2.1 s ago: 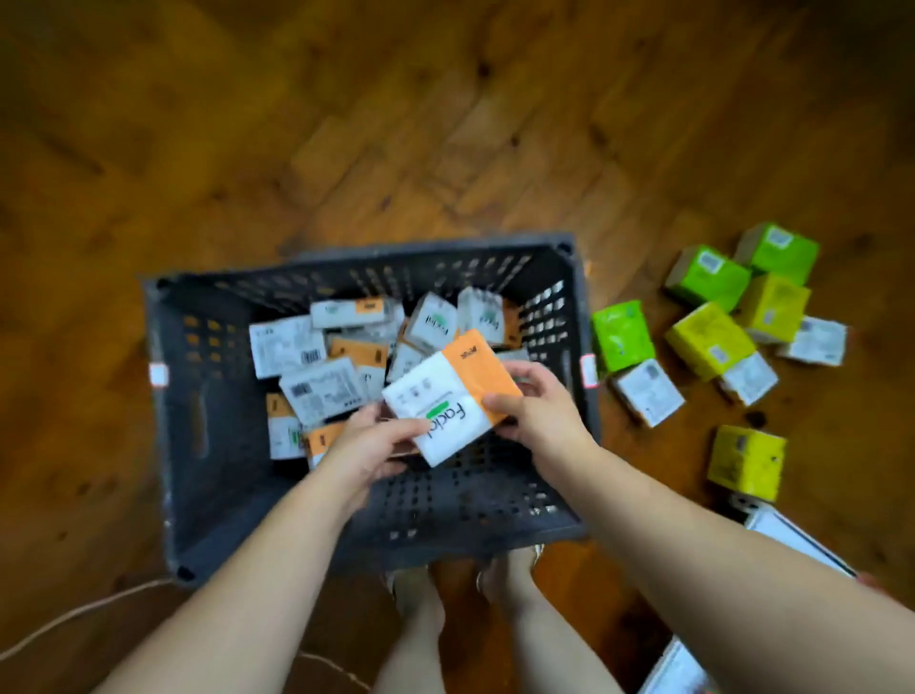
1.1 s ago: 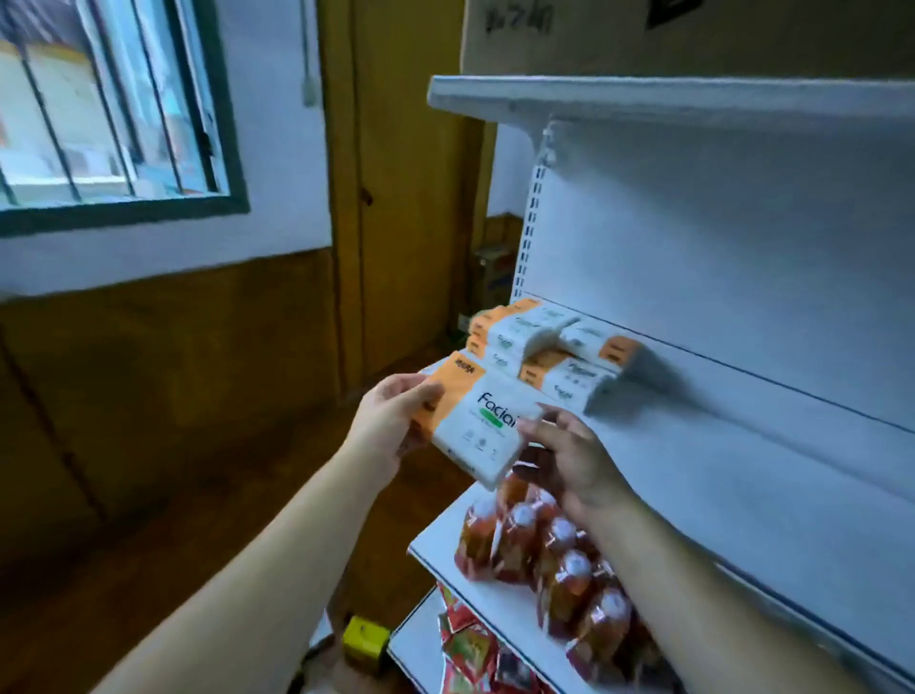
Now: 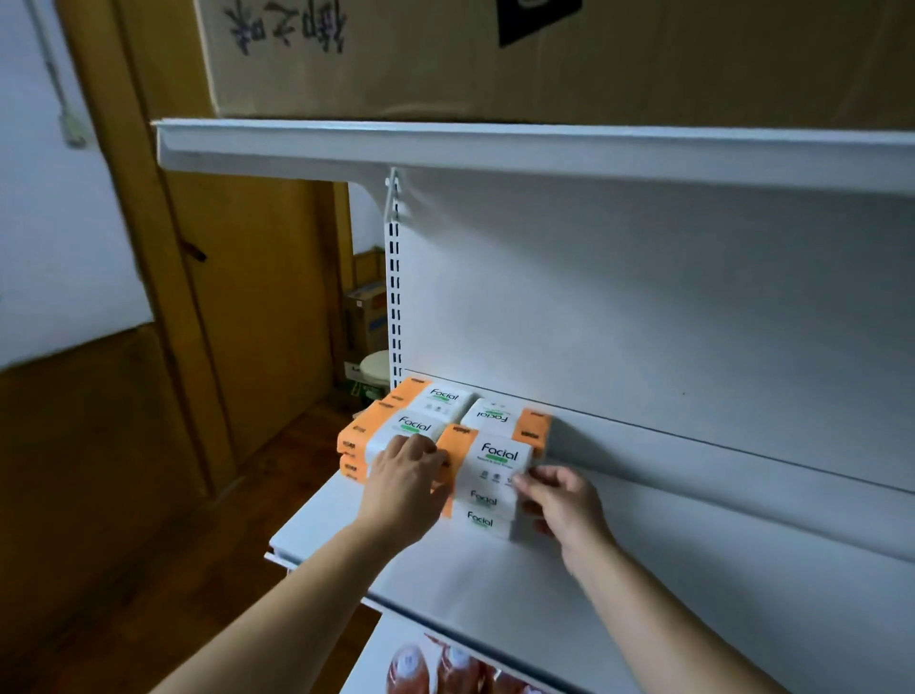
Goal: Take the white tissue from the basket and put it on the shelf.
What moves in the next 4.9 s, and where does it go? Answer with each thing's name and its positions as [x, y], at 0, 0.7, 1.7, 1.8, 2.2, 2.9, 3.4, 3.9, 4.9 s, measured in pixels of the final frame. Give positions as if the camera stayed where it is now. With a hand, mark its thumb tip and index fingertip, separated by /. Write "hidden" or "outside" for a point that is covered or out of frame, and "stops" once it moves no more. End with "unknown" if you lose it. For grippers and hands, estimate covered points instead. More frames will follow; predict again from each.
white and orange tissue pack: outside outside outside outside outside hidden hidden [358, 598] [620, 502]
left hand: [454, 471]/[453, 443] [379, 546]/[363, 519] unknown
right hand: [511, 479]/[522, 473] [431, 534]/[430, 529] unknown

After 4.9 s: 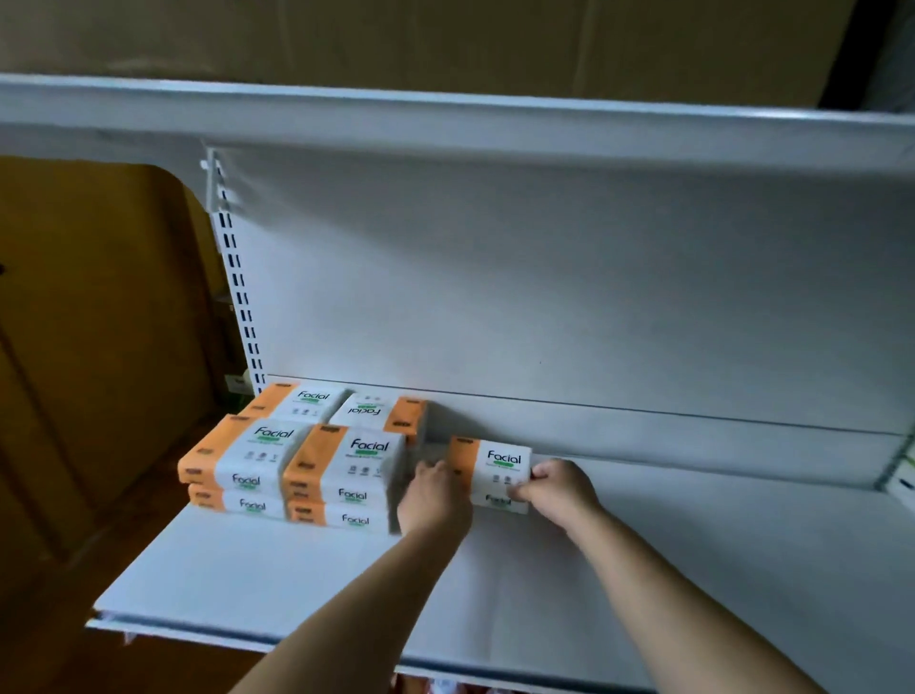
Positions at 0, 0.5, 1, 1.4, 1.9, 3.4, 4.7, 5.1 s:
white and orange tissue pack: [489, 472] [462, 447] stops
white and orange tissue pack: outside outside outside outside outside hidden [468, 517] [458, 499]
left hand: [452, 478]/[447, 473] [462, 495]/[455, 468] [268, 596]/[232, 551] unknown
right hand: [507, 491]/[524, 497] [485, 478]/[484, 473] [327, 522]/[320, 525] unknown

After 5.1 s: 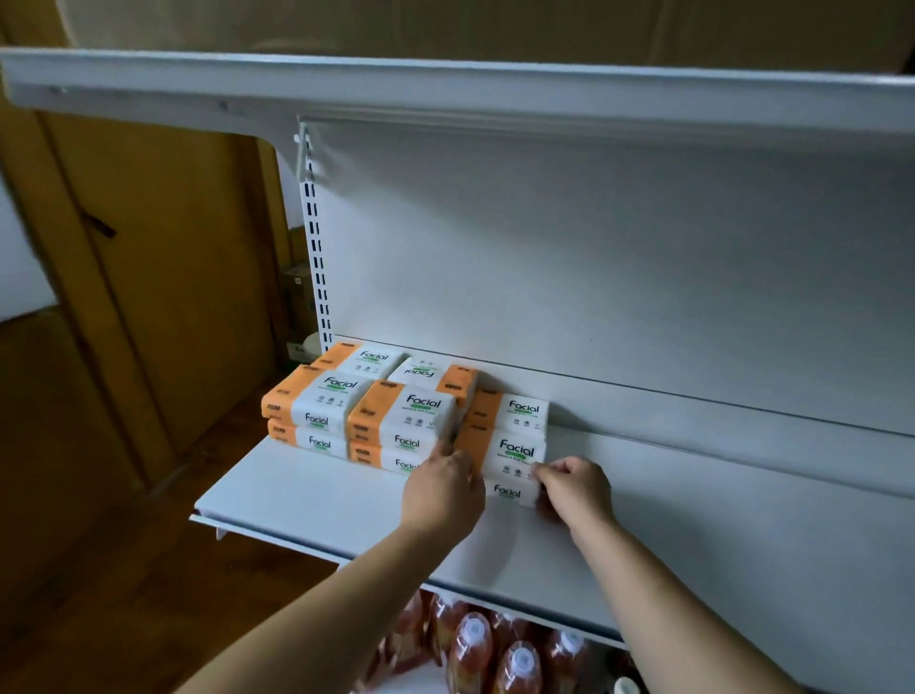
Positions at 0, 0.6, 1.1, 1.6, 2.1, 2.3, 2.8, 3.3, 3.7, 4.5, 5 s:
white and orange tissue pack: outside outside outside outside outside outside outside hidden outside [536, 406] [517, 401]
left hand: [474, 461]/[468, 468] [314, 605]/[310, 596] unknown
right hand: [529, 466]/[539, 479] [407, 533]/[403, 547] unknown

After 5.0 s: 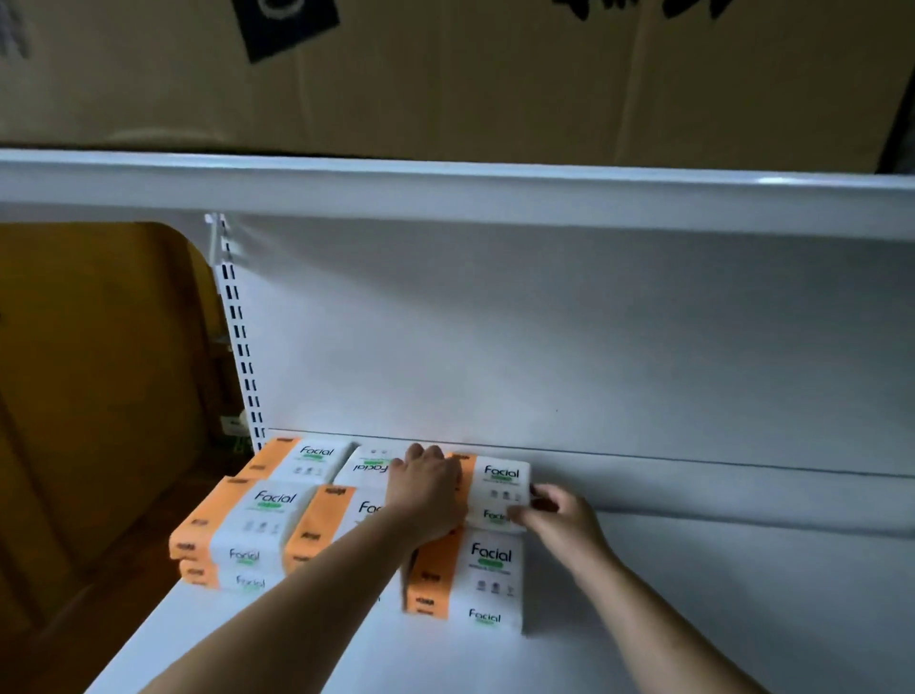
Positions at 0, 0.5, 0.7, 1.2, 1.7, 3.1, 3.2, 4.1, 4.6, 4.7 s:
left hand: [458, 487]/[454, 464] [454, 485]/[451, 447] [440, 488]/[427, 461] outside unknown
right hand: [505, 516]/[513, 495] [514, 519]/[526, 487] [549, 527]/[545, 501] outside unknown

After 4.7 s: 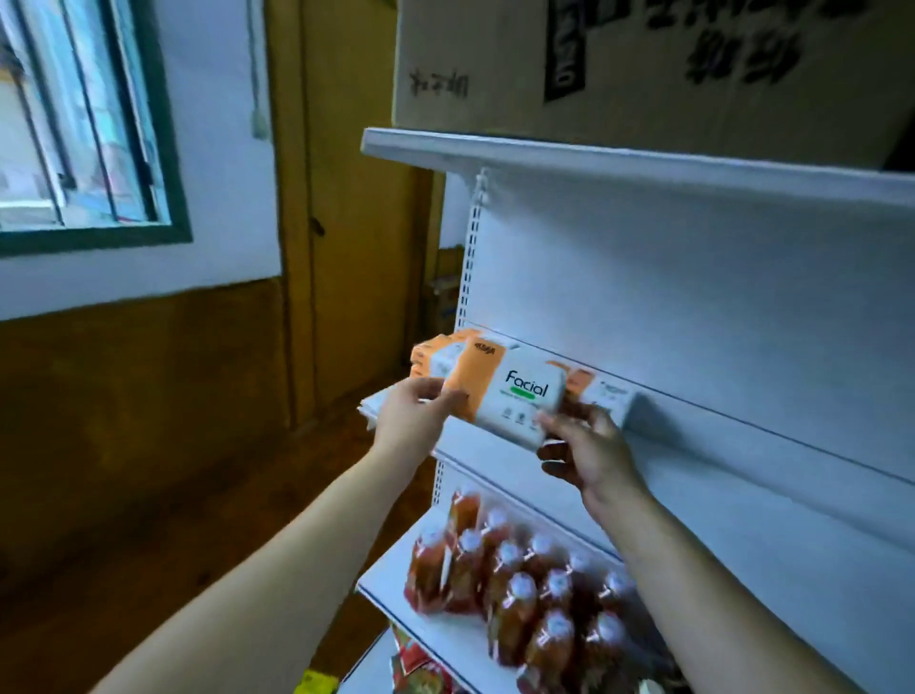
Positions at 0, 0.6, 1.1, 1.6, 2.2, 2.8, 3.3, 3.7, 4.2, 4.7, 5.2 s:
white and orange tissue pack: [505, 389] [584, 417] [576, 416] [570, 411] stops
white and orange tissue pack: outside outside outside outside outside outside outside outside outside [412, 460] [642, 428]
left hand: [461, 390]/[462, 390] [563, 411]/[554, 387] [553, 416]/[554, 389] [408, 468]/[396, 449] outside outside outside outside outside [369, 437]/[366, 429] [623, 423]/[611, 428]
right hand: [534, 414]/[550, 409] [598, 438]/[614, 440] [609, 424]/[622, 435] [456, 452]/[460, 457] outside outside outside outside outside [453, 472]/[462, 449] [673, 439]/[687, 439]

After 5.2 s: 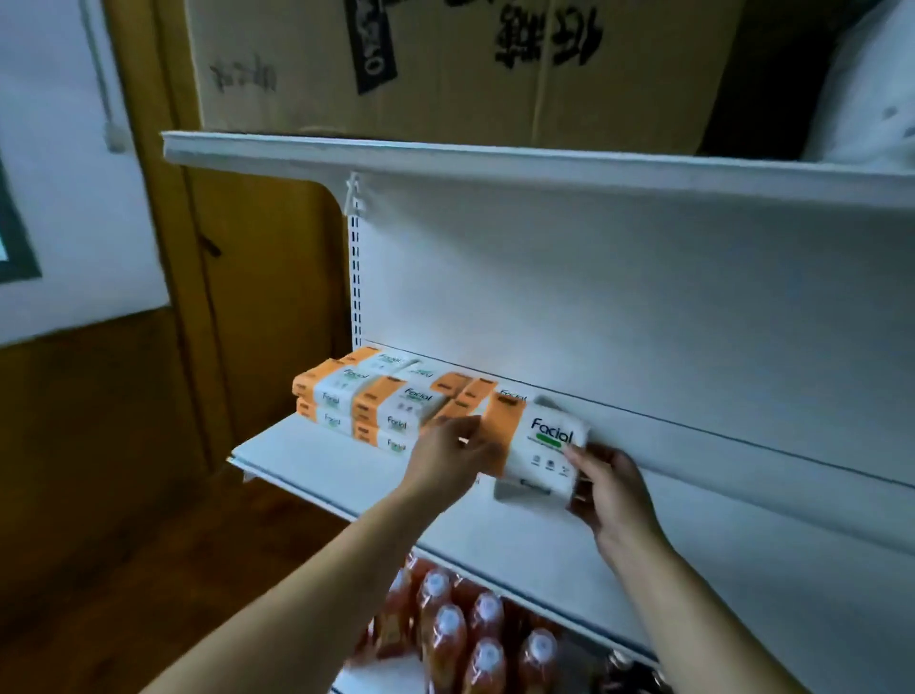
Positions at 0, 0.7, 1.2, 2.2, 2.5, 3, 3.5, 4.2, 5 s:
white and orange tissue pack: [529, 444] [588, 467] [563, 442] hidden hidden hidden hidden hidden [569, 487]
white and orange tissue pack: outside outside outside outside outside outside outside outside [434, 527]
left hand: [501, 445]/[496, 449] [566, 474]/[560, 466] [571, 476]/[561, 463] outside unknown
right hand: [561, 450]/[576, 449] [602, 488]/[610, 492] [585, 469]/[583, 471] outside outside outside outside outside [479, 526]/[470, 492]

